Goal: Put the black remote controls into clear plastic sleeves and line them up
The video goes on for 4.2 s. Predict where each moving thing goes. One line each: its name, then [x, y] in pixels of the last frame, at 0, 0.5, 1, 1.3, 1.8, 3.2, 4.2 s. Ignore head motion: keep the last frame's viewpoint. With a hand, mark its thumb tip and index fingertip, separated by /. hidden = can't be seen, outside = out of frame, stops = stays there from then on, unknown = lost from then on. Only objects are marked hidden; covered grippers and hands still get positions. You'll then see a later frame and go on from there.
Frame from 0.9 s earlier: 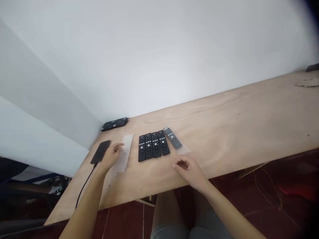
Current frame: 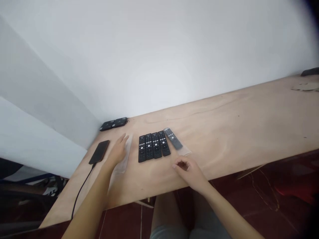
clear plastic sleeve with label: [175, 141] [174, 141] [203, 156] [181, 172] [171, 171] [167, 175] [171, 174]
black remote control: [173, 139] [172, 139] [200, 154] [178, 172] [162, 175] [163, 176] [203, 143]
left hand: [125, 149]/[130, 137] [143, 166]/[148, 166] [150, 171]/[157, 166] [163, 185]/[164, 168] [161, 182]/[160, 171] [160, 183]/[161, 171] [161, 180]/[161, 179]
right hand: [173, 165]/[174, 168] [177, 147]/[176, 143] [210, 162]/[205, 154] [193, 178]/[184, 168] [187, 160]/[185, 157] [172, 171]/[175, 174] [216, 143]/[219, 139]

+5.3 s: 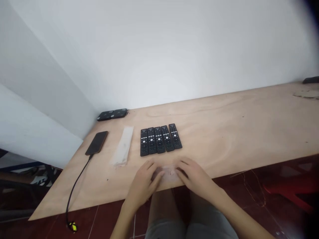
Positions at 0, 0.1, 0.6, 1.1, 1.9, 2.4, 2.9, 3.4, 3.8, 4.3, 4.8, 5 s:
clear plastic sleeve with label: [169, 173] [171, 172] [175, 168] [172, 167] [173, 172] [171, 161] [122, 141] [124, 144] stops
left hand: [163, 172]/[163, 171] [160, 169]/[161, 170] [154, 163]/[154, 161] [153, 163]/[151, 160] [152, 163]/[150, 161] [167, 162]/[168, 160] [123, 137]/[120, 133] [123, 138]/[120, 136] [132, 133]/[131, 129] [128, 150]/[132, 139] [138, 172]/[139, 175] [145, 169]/[145, 171]
right hand: [179, 171]/[176, 174] [182, 169]/[179, 171] [195, 169]/[192, 165] [185, 160]/[181, 155] [175, 166]/[175, 168] [172, 154]/[174, 157] [174, 155]/[172, 155] [173, 156]/[172, 156] [173, 157]/[171, 158] [173, 158]/[171, 160] [171, 160]/[172, 166] [173, 160]/[174, 166]

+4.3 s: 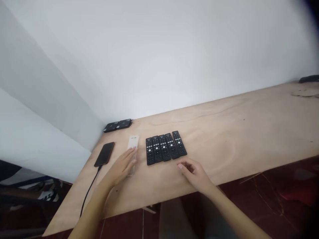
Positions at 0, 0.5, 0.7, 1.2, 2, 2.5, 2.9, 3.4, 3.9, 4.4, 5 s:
black remote control: [150, 151] [150, 151] [150, 151] [150, 151] [150, 151] [152, 155] [159, 169] [177, 175] [180, 173] stops
left hand: [134, 159]/[138, 149] [146, 181]/[147, 184] [152, 178]/[152, 181] [163, 176]/[153, 190] [150, 169]/[150, 157] [154, 171]/[157, 161] [162, 184]/[169, 173] [170, 180]/[171, 173] [173, 175]/[173, 169] [173, 177]/[173, 172] [171, 181]/[173, 169]
right hand: [179, 165]/[177, 168] [177, 168]/[179, 174] [179, 168]/[181, 174] [182, 176]/[192, 176] [183, 176]/[194, 177] [181, 172]/[195, 176] [173, 181]/[176, 176] [190, 176]/[183, 172] [188, 180]/[183, 166] [188, 178]/[182, 167] [187, 177]/[181, 166]

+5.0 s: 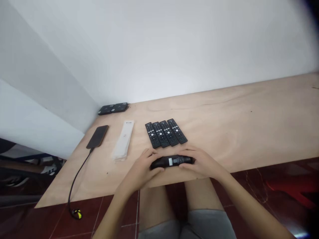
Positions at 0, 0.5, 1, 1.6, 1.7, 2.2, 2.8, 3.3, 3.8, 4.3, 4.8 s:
clear plastic sleeve with label: [124, 139] [124, 139] [124, 139] [124, 139] [124, 139] [124, 139] [124, 140] [150, 153] [149, 156] stops
black remote control: [172, 161] [171, 161] [172, 161] [172, 161] [172, 160] [175, 159] [178, 158] [191, 165] stops
left hand: [162, 168]/[165, 157] [150, 169]/[148, 158] [159, 168]/[159, 160] [163, 167]/[165, 160] [162, 167]/[166, 159] [154, 162]/[159, 154] [126, 160]/[129, 159] [168, 164]/[168, 163] [168, 165]/[167, 164] [167, 171]/[169, 161] [169, 169]/[174, 158]
right hand: [180, 166]/[174, 155] [180, 165]/[175, 154] [180, 165]/[174, 155] [180, 166]/[173, 155] [179, 165]/[173, 155] [180, 164]/[173, 156] [181, 164]/[175, 149] [198, 172]/[187, 162] [198, 172]/[189, 164] [198, 170]/[189, 162] [197, 170]/[187, 159]

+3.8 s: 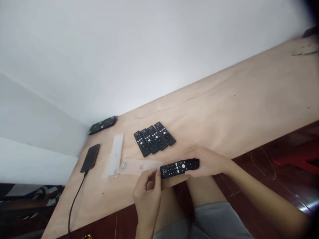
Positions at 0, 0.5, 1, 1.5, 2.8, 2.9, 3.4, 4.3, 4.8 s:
clear plastic sleeve with label: [140, 167] [142, 167] [139, 169] [138, 172] [146, 185] [147, 183] [151, 176] [162, 173] [157, 189]
black remote control: [180, 167] [181, 166] [180, 166] [178, 165] [179, 169] [179, 168] [178, 166] [163, 172] [153, 184]
left hand: [158, 173]/[158, 172] [159, 178]/[160, 168] [162, 176]/[163, 164] [162, 177]/[165, 169] [181, 176]/[181, 163] [181, 175]/[181, 160] [172, 174]/[173, 157] [184, 177]/[179, 159] [154, 173]/[153, 168]
right hand: [188, 173]/[178, 167] [188, 171]/[178, 165] [187, 171]/[176, 162] [187, 170]/[174, 161] [187, 174]/[173, 164] [185, 173]/[174, 162] [197, 153]/[191, 149] [181, 163]/[178, 157] [188, 162]/[188, 163]

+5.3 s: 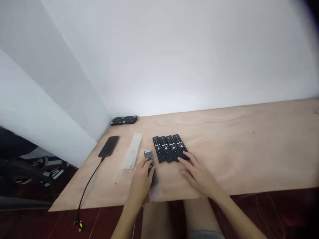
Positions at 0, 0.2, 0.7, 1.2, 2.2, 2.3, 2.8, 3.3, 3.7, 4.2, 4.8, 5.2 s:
clear plastic sleeve with label: [152, 173] [150, 161] [154, 151] stops
black remote control: [151, 167] [150, 157] [154, 147] stops
black remote control: [159, 149] [159, 149] [161, 148] [161, 147] [177, 180] [182, 181] stops
left hand: [152, 165]/[154, 162] [151, 157]/[154, 152] [153, 149]/[160, 144] [160, 151]/[164, 148] [172, 193]/[177, 180] [170, 190]/[174, 178] [173, 179]/[172, 178] [173, 177]/[170, 166] [177, 182]/[176, 179] [174, 182]/[175, 173] [161, 186]/[161, 174] [171, 188]/[171, 178]
right hand: [184, 171]/[179, 159] [180, 172]/[175, 159] [179, 172]/[174, 158] [177, 175]/[168, 163] [190, 193]/[181, 184] [195, 192]/[185, 185] [186, 187]/[180, 171] [186, 186]/[181, 173] [187, 187]/[183, 176] [186, 187]/[182, 174] stops

